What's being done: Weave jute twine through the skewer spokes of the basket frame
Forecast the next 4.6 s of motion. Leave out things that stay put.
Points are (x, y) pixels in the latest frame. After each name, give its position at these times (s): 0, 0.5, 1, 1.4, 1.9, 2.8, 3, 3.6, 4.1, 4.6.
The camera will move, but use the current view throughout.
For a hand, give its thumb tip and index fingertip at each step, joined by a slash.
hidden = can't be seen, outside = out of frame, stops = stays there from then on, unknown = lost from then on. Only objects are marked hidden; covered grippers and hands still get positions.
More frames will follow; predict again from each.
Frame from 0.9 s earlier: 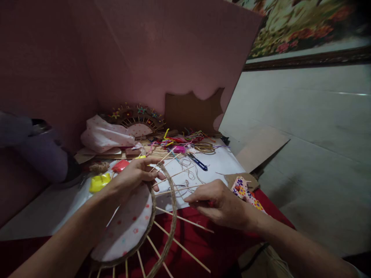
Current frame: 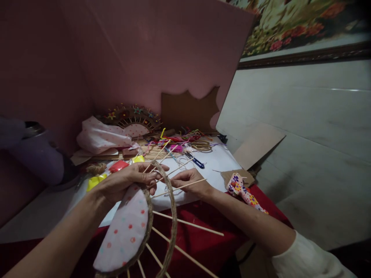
semicircular basket frame with skewer spokes: (139, 225) (142, 217) (139, 213) (141, 215) (140, 216) (142, 211) (142, 211) (145, 206) (148, 201) (148, 200)
jute twine strand: (181, 168) (180, 170) (187, 180) (186, 173) (181, 172) (187, 182) stops
left hand: (157, 180)/(164, 171) (151, 166)/(156, 164) (148, 166)/(152, 164) (152, 169)/(154, 166) (151, 169)/(153, 165) (148, 166)/(151, 162) (146, 162)/(149, 161) (142, 161)/(147, 157) (140, 159)/(145, 155) (140, 159)/(144, 154)
right hand: (169, 183)/(167, 184) (176, 189)/(175, 191) (192, 202)/(186, 200) (192, 197)/(184, 200) (182, 178)/(184, 181) (191, 220)/(179, 215) (199, 219)/(181, 210) (187, 212)/(177, 205) (203, 219)/(182, 215) (195, 231)/(183, 227)

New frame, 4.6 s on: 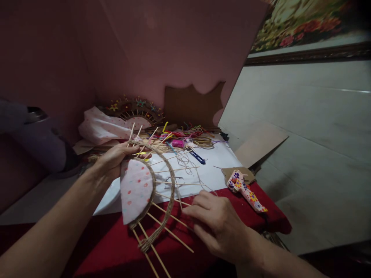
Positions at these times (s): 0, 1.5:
semicircular basket frame with skewer spokes: (149, 191) (150, 183)
right hand: (194, 222)/(183, 218) (191, 210)/(182, 199)

